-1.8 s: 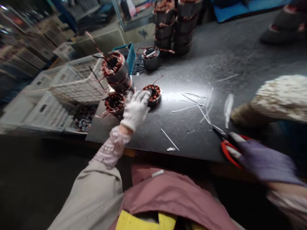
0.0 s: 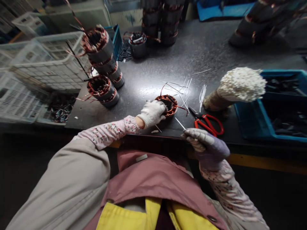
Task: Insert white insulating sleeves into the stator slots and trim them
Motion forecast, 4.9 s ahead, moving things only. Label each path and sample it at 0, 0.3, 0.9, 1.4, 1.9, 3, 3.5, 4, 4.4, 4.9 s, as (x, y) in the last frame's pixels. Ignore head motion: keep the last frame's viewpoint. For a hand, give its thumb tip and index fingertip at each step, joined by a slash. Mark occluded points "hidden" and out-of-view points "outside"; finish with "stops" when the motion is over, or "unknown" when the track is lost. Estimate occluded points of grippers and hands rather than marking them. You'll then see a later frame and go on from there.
copper-wound stator: (166, 107) (166, 106) (168, 107) (168, 107) (167, 107) (167, 106) (169, 105) (169, 108) (170, 112) (171, 112)
white insulating sleeve: (180, 124) (174, 126) (171, 128) (169, 125) (169, 121) (171, 118) (187, 116) (209, 112) stops
left hand: (165, 116)/(164, 111) (163, 118)/(168, 106) (165, 120)/(169, 107) (165, 120)/(171, 105) (169, 115)/(172, 116) (169, 116)/(173, 116) (166, 118)/(171, 108) (160, 113)/(167, 114) (162, 116)/(173, 120) (163, 122)/(171, 119)
right hand: (189, 138)/(188, 133) (181, 148)/(178, 147) (176, 147)/(173, 145) (172, 136)/(170, 133) (169, 123)/(170, 123) (168, 118)/(169, 119) (173, 126)/(175, 130) unknown

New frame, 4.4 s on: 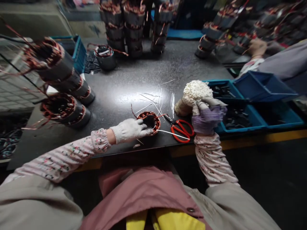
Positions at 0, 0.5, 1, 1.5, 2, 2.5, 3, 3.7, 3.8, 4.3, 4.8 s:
white insulating sleeve: hidden hidden (163, 142) (156, 148) (155, 138) (154, 138) (153, 141) (180, 123) stops
left hand: (142, 129)/(152, 131) (143, 134)/(150, 130) (147, 131)/(155, 129) (151, 133)/(154, 126) (154, 132)/(155, 130) (155, 131)/(156, 130) (154, 129)/(156, 128) (141, 130)/(149, 128) (145, 133)/(152, 126) (149, 134)/(152, 129) (146, 132)/(150, 128)

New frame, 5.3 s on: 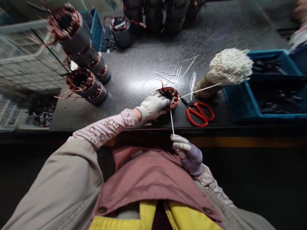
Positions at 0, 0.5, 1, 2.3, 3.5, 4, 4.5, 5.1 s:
copper-wound stator: (167, 99) (168, 99) (167, 97) (167, 99) (164, 102) (164, 103) stops
red-handled scissors: (196, 111) (196, 111) (196, 111) (196, 111) (189, 127) (189, 124) (194, 125) (195, 125)
white insulating sleeve: (172, 123) (170, 121) (170, 112) hidden (181, 112) hidden hidden hidden
left hand: (166, 111)/(168, 105) (166, 112)/(169, 105) (168, 108)/(171, 106) (168, 112)/(171, 110) (162, 115)/(166, 107) (162, 116)/(166, 108) (161, 116)/(166, 109) (158, 116)/(163, 110)
right hand: (176, 146)/(174, 146) (174, 139)/(173, 138) (173, 118)/(172, 118) (182, 103)/(173, 111) (186, 128)/(185, 116) (187, 123)/(185, 112) (189, 126)/(188, 113) (190, 122)/(190, 112)

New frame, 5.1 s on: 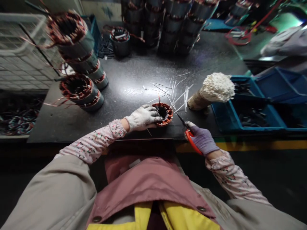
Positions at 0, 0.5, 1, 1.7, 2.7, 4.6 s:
copper-wound stator: (162, 114) (160, 114) (161, 118) (91, 82) (58, 73) (64, 78)
red-handled scissors: (189, 134) (183, 124) (189, 132) (184, 128) (183, 127) hidden
left hand: (157, 126)/(162, 120) (153, 125)/(159, 120) (157, 133)/(168, 121) (109, 105)/(100, 69) (80, 86)/(59, 62) (126, 106)/(130, 104)
right hand: (186, 132)/(184, 122) (178, 124)/(176, 115) (186, 127)/(185, 119) (182, 125)/(181, 118) (182, 126)/(182, 117) (136, 23)/(137, 30)

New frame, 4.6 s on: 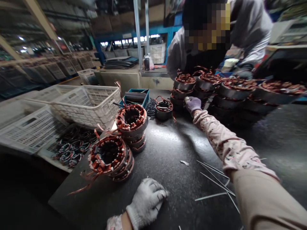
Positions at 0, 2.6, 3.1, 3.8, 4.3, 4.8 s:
stack of copper-wound stators: (181, 100) (211, 164) stops
left hand: (161, 196)/(169, 196) outside outside outside outside outside

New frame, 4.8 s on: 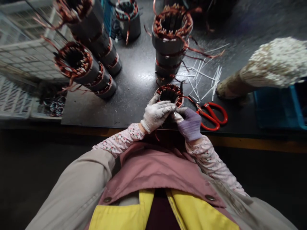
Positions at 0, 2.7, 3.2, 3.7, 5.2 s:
white insulating sleeve: (174, 114) (214, 104) stops
white insulating sleeve: hidden hidden (181, 126) (176, 116) (183, 121)

